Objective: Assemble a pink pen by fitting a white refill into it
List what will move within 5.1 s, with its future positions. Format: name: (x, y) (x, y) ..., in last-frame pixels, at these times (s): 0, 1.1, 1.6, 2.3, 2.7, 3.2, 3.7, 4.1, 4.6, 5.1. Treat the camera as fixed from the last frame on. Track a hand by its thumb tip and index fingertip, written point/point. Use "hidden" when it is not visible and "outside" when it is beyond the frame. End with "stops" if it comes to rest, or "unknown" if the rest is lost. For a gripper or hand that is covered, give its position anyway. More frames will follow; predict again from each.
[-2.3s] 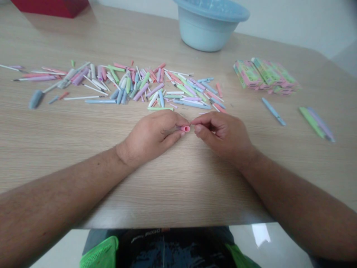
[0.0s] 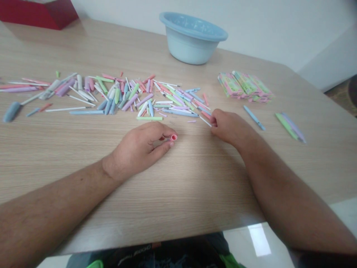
white pen refill: (206, 121) (208, 123) (204, 122) (203, 126) (222, 110) (225, 118) (221, 119) (219, 119) (220, 120) (218, 122)
right hand: (217, 126)/(212, 124) (209, 119)/(209, 118) (209, 121)/(204, 119) (207, 121)/(204, 119) (224, 111)/(222, 111) (221, 123)/(220, 124) (219, 124)/(220, 126) (218, 124)/(219, 126) (219, 124)/(221, 126) (217, 126)/(218, 128)

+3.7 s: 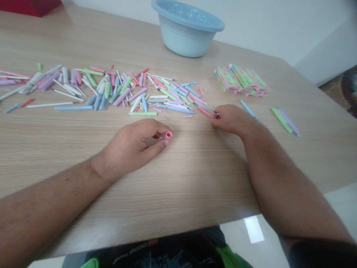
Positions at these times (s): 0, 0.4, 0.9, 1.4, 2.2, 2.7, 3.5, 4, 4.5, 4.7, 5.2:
white pen refill: (216, 113) (215, 113) (216, 115) (215, 116) (212, 121) (208, 126) (204, 126) (204, 125) (198, 124) (195, 119) (198, 115)
right hand: (216, 120)/(216, 122) (215, 120)/(216, 121) (215, 119)/(217, 121) (214, 121)/(214, 123) (206, 129)/(200, 124) (201, 134)/(196, 133) (200, 128)/(200, 131) (201, 128)/(202, 131) (194, 124)/(194, 127) (191, 119)/(189, 121) (193, 115)/(190, 116)

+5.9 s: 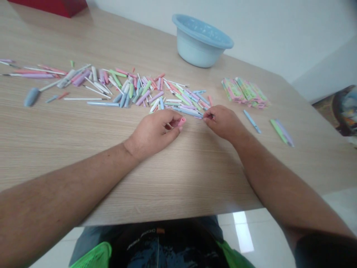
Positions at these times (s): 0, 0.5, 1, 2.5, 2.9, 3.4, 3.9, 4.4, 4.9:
pink pen barrel: (182, 122) (184, 122) (185, 123) (174, 122) (173, 123) (165, 116) (167, 119) (168, 119) (171, 125)
white pen refill: (211, 117) (204, 121) (205, 121) (197, 123) (194, 125) (193, 126) (189, 129) (189, 129) (187, 131)
small metal spring: hidden hidden hidden (184, 127) (183, 124) (180, 120) (181, 123) (181, 124) (184, 129)
left hand: (181, 125)/(182, 125) (181, 127)/(184, 126) (186, 126)/(185, 128) (178, 128)/(180, 126) (179, 125)/(178, 127) (175, 116)/(174, 122) (180, 121)/(175, 125) (179, 122)/(176, 125) (182, 129)/(179, 129)
right hand: (206, 120)/(204, 119) (202, 122)/(203, 123) (206, 126)/(203, 126) (191, 132)/(186, 121) (189, 132)/(183, 122) (191, 129)/(183, 126) (189, 131)/(179, 126) (188, 132)/(179, 127) (185, 133)/(179, 134)

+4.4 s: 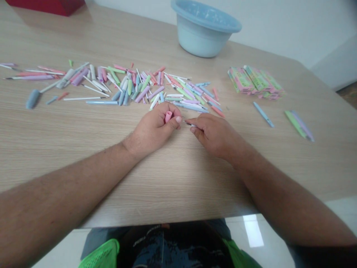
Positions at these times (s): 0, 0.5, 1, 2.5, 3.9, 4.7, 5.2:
pink pen barrel: (168, 116) (172, 122) (171, 122) (189, 130) stops
white pen refill: (192, 126) (190, 128) (190, 127) (219, 110) (211, 114) stops
small metal spring: (184, 121) (186, 125) (185, 125) (236, 98) (222, 107) (220, 108) (218, 111)
left hand: (181, 118)/(178, 122) (184, 126)/(181, 126) (185, 129)/(182, 120) (190, 134)/(189, 132) stops
right hand: (191, 128)/(182, 123) (187, 130)/(182, 131) (190, 130)/(187, 130) (222, 105)/(218, 106) (208, 118)/(208, 113) (208, 118)/(209, 113) (197, 126)/(203, 124)

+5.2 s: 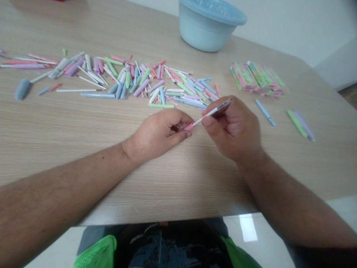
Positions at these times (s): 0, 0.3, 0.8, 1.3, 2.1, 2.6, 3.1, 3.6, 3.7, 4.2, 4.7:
white pen refill: (211, 112) (212, 112) (211, 113) (211, 113) (210, 122) (214, 129) (217, 130) (211, 130) (209, 129) (206, 131) (202, 130)
small metal spring: (221, 106) (223, 105) (221, 106) (222, 108) (222, 120) (228, 129) (232, 131) (222, 131) (220, 130) (215, 132) (211, 130)
left hand: (189, 131)/(189, 129) (189, 131)/(189, 129) (189, 131)/(188, 130) (188, 131)/(186, 130) (185, 129)/(184, 128) stops
right hand: (199, 122)/(205, 120) (199, 120)/(205, 119) (196, 123)/(204, 121) (198, 122)/(203, 121) (199, 130)/(200, 125) (199, 136)/(203, 133) (199, 138)/(204, 131) (195, 136)/(198, 134) (195, 134)/(198, 134) stops

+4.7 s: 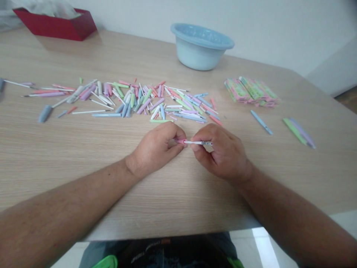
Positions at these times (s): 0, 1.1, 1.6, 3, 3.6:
white pen refill: (199, 143) (202, 133) (203, 136) (204, 143) (202, 137)
small metal spring: (206, 143) (211, 128) (212, 134) (214, 143) (210, 135)
right hand: (192, 146)/(193, 147) (194, 137)/(198, 137) (194, 140)/(196, 140) (193, 147)/(194, 148) (193, 142)/(194, 142)

